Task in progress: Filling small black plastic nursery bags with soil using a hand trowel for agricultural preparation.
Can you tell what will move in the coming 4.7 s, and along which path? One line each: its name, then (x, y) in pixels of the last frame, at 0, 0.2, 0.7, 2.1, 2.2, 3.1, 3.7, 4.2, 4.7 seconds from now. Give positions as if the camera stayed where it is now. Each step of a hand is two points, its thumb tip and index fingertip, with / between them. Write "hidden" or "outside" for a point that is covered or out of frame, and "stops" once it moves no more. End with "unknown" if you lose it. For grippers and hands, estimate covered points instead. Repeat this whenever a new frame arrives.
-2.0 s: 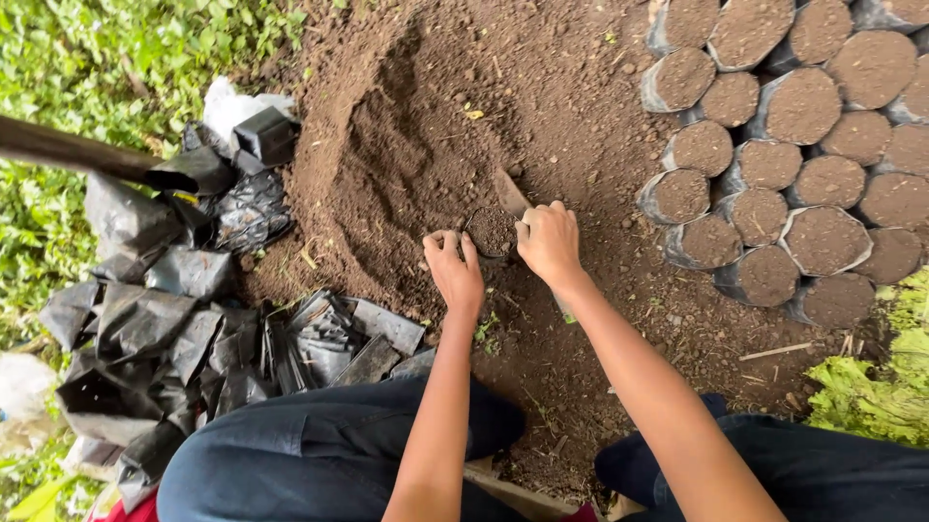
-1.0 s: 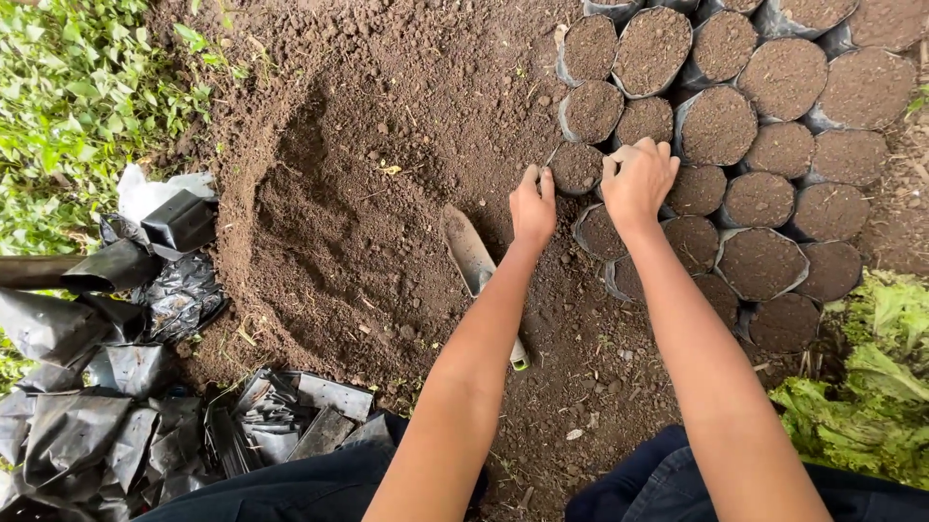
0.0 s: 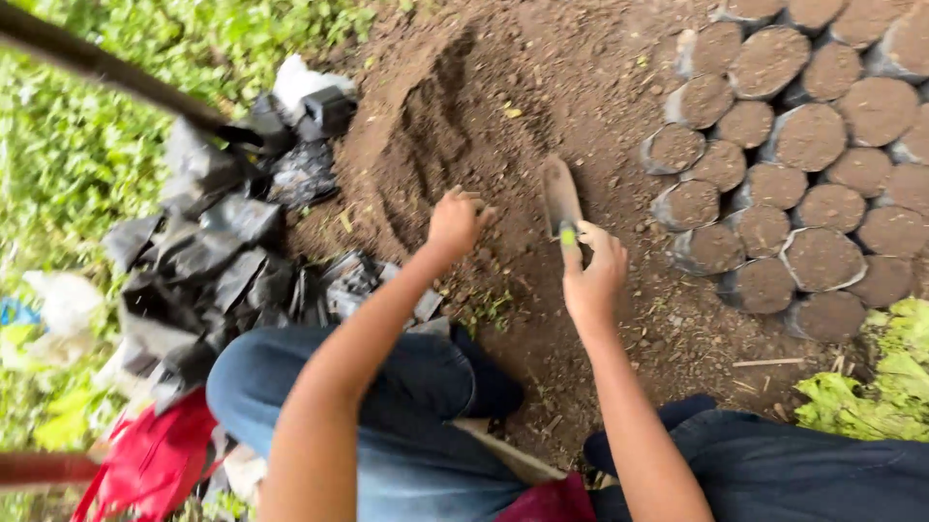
hand trowel with green-accented handle: (566, 220) (562, 223) (555, 230) (555, 230) (555, 230) (555, 230) (563, 228) (567, 186) (537, 137)
black plastic nursery bag: (199, 157) (199, 157) (199, 157) (297, 77) (397, 117) (586, 272) (515, 258) (499, 240) (496, 232)
left hand: (493, 211)/(483, 211) (392, 232)/(404, 210) (241, 195)/(209, 185) (352, 172)/(328, 125) (430, 238)/(422, 182) (536, 333)/(542, 306) (492, 272)/(470, 246) (475, 247)/(456, 231) (470, 238)/(455, 218)
right hand: (565, 241)/(577, 230) (568, 273)/(569, 260) (540, 326)/(539, 304) (524, 306)/(521, 292) (545, 289)/(539, 277) (627, 291)/(636, 310) (565, 250)/(571, 246) (580, 228)/(595, 223) (544, 188)/(551, 161)

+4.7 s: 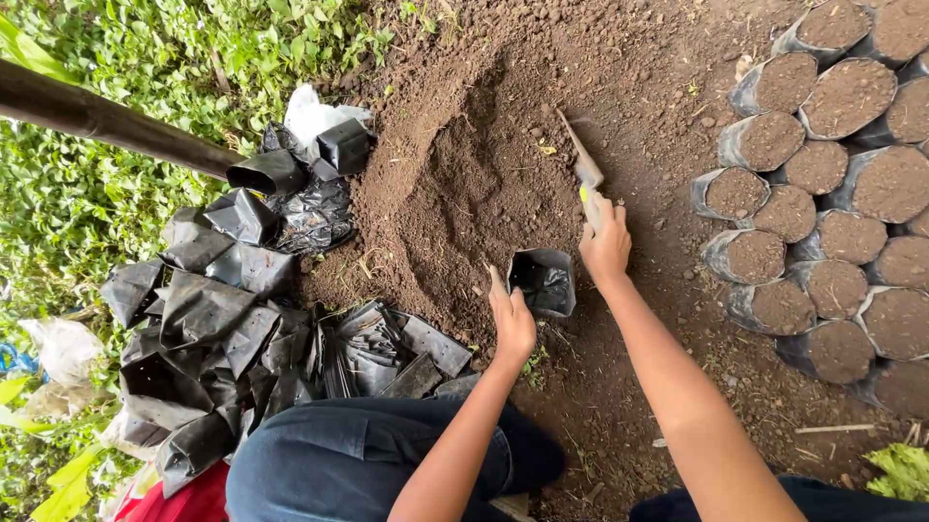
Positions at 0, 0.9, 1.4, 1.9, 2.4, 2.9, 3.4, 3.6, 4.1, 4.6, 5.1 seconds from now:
hand trowel with green-accented handle: (588, 180) (563, 233) (645, 297) (611, 315) (724, 305) (630, 220) (556, 218) (552, 225) (611, 251) (593, 272) (657, 278)
black plastic nursery bag: (541, 283) (545, 284) (556, 280) (568, 285) (569, 286) (567, 270) (558, 271) (560, 275) (556, 271) stops
left hand: (513, 290)/(493, 264) (514, 294)/(493, 268) (526, 283)/(506, 262) (544, 293)/(528, 263) (554, 255)/(549, 259) (546, 264)/(537, 240) (526, 262)/(524, 254) (540, 272)/(531, 256) (554, 298)/(546, 289) (553, 299)/(550, 295) (562, 282)/(549, 261)
right hand: (587, 227)/(595, 199) (590, 251)/(587, 232) (731, 325)/(686, 282) (650, 301)/(670, 300) (776, 315)/(767, 309) (646, 257)/(648, 229) (582, 239)/(573, 216) (582, 241)/(571, 220) (636, 252)/(634, 232) (625, 255)/(627, 250) (694, 295)/(686, 271)

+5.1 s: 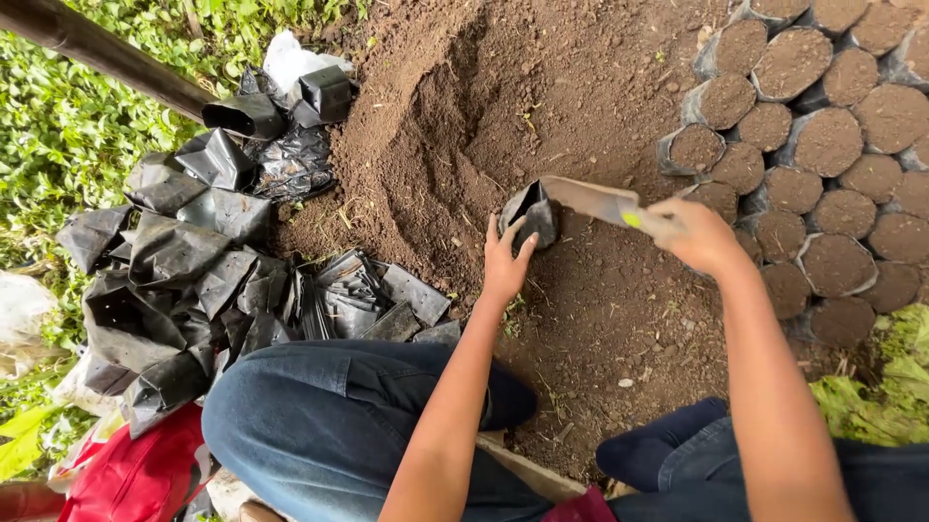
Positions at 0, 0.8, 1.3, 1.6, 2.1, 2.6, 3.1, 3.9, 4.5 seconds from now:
hand trowel with green-accented handle: (618, 210) (522, 149) (505, 154) (512, 168) (576, 182) (579, 222) (581, 153) (569, 193) (576, 202)
black plastic nursery bag: (530, 216) (525, 214) (521, 216) (524, 223) (532, 225) (525, 232) (524, 230) (544, 240) (538, 226)
left hand: (534, 232)/(522, 214) (521, 239)/(505, 217) (514, 236)/(496, 213) (512, 232)/(494, 212) (522, 248)/(516, 229) (527, 256)/(503, 231) (516, 247)/(505, 229) (521, 255)/(507, 229) (508, 241)/(504, 227)
right hand: (650, 234)/(644, 216) (539, 168)/(538, 150) (521, 172)/(524, 160) (526, 188)/(529, 172) (596, 202)/(597, 184) (600, 222)/(607, 218) (615, 179)/(632, 164) (584, 241)/(585, 238) (600, 224)/(611, 209)

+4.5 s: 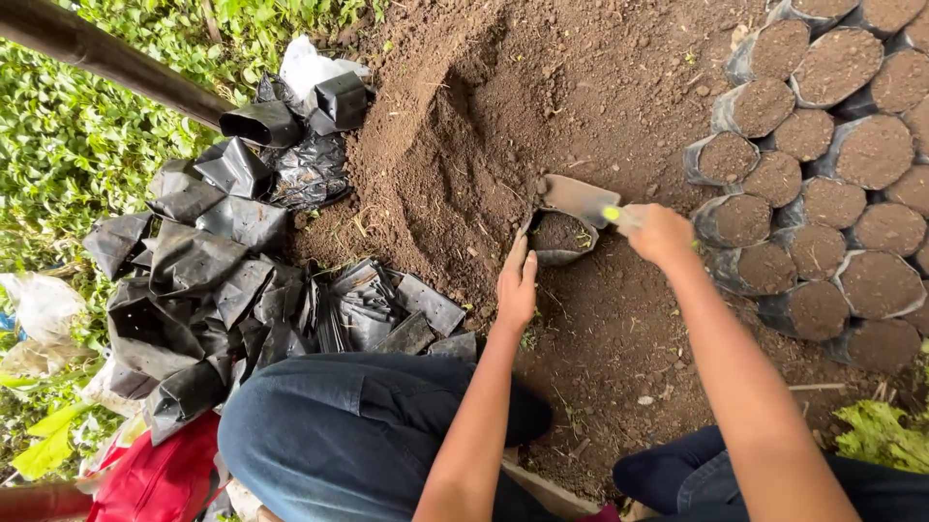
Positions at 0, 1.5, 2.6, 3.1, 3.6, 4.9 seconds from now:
hand trowel with green-accented handle: (601, 209) (588, 229) (586, 193) (602, 179) (532, 172) (604, 217)
black plastic nursery bag: (560, 236) (549, 239) (550, 241) (545, 231) (545, 231) (532, 235)
left hand: (529, 250)/(525, 234) (548, 270)/(538, 261) (517, 240)/(509, 248) (489, 228)/(492, 229) (476, 221)/(484, 213) (515, 246)/(510, 221)
right hand: (626, 233)/(638, 217) (624, 219)/(638, 221) (590, 230)/(599, 229) (622, 204)/(626, 184) (549, 187)/(553, 175) (573, 238)/(579, 227)

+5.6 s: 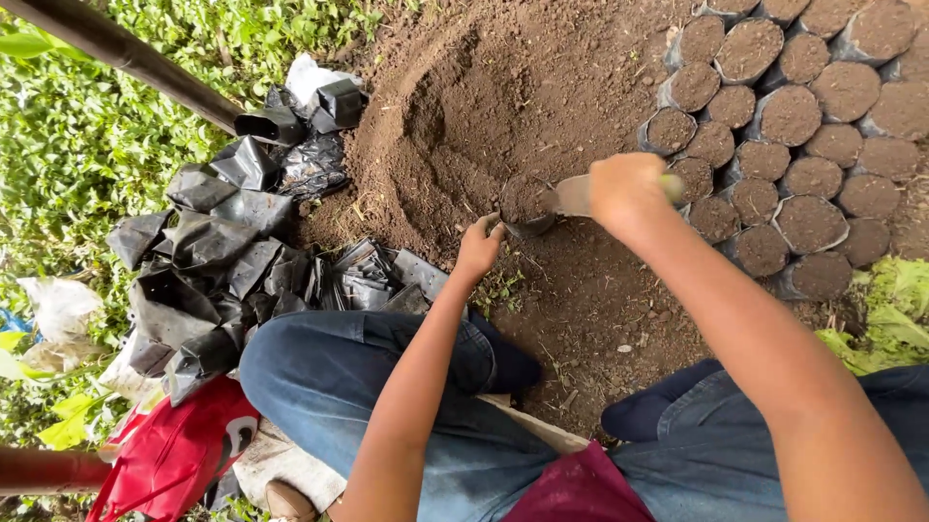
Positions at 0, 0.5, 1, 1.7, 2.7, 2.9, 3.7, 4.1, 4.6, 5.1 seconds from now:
hand trowel with green-accented handle: (584, 194) (566, 257) (571, 258) (571, 258) (574, 265) (558, 264) (484, 187) (486, 193) (537, 215) (573, 221)
left hand: (499, 225)/(496, 216) (503, 218)/(496, 217) (507, 210)/(495, 222) (505, 198)/(493, 217) (495, 188)/(486, 194) (478, 171)/(474, 173) (474, 147)/(485, 146) (458, 146)/(471, 144) (478, 155)/(486, 151) (518, 205)/(512, 198)
right hand: (620, 196)/(630, 201) (584, 275)/(587, 261) (558, 188)/(577, 183) (571, 187)/(581, 198) (608, 284)/(614, 271) (582, 288)/(593, 277) (482, 219)/(500, 209) (489, 226)/(502, 214) (558, 251)/(566, 233) (597, 244)/(604, 237)

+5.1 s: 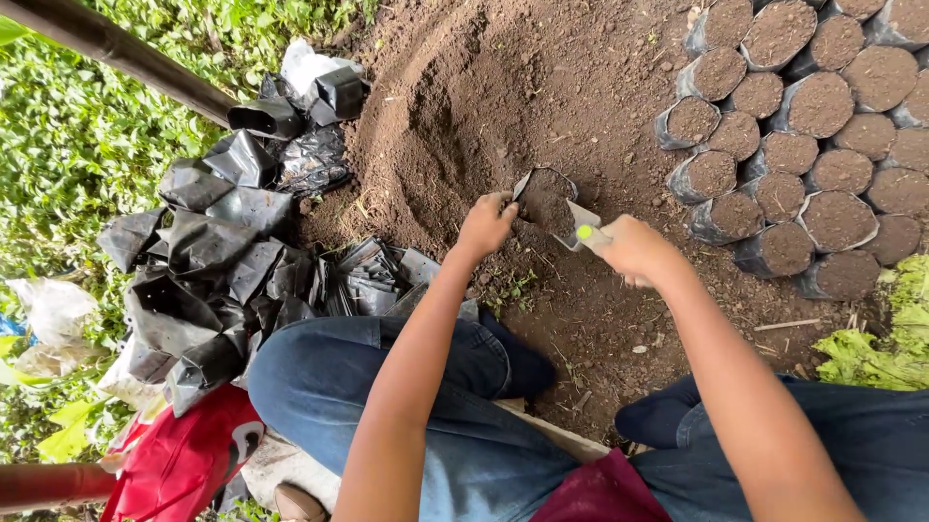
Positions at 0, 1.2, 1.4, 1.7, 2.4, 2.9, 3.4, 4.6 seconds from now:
hand trowel with green-accented handle: (576, 226) (527, 236) (505, 260) (495, 222) stops
black plastic nursery bag: (543, 197) (541, 198) (541, 198) (541, 198) (541, 198) (534, 194) (531, 193) (614, 167)
left hand: (514, 205)/(508, 196) (443, 186)/(426, 175) (501, 198)/(483, 171) (554, 216)/(531, 176) (544, 200)/(533, 159) (514, 184)/(493, 190) (507, 183)/(492, 190) (576, 161)/(568, 171)
right hand: (600, 247)/(606, 237) (548, 253)/(546, 247) (503, 279)/(510, 250) (576, 261)/(574, 241) (577, 253)/(577, 237) (549, 204)/(560, 215) (562, 204)/(563, 210) (641, 173)/(642, 191)

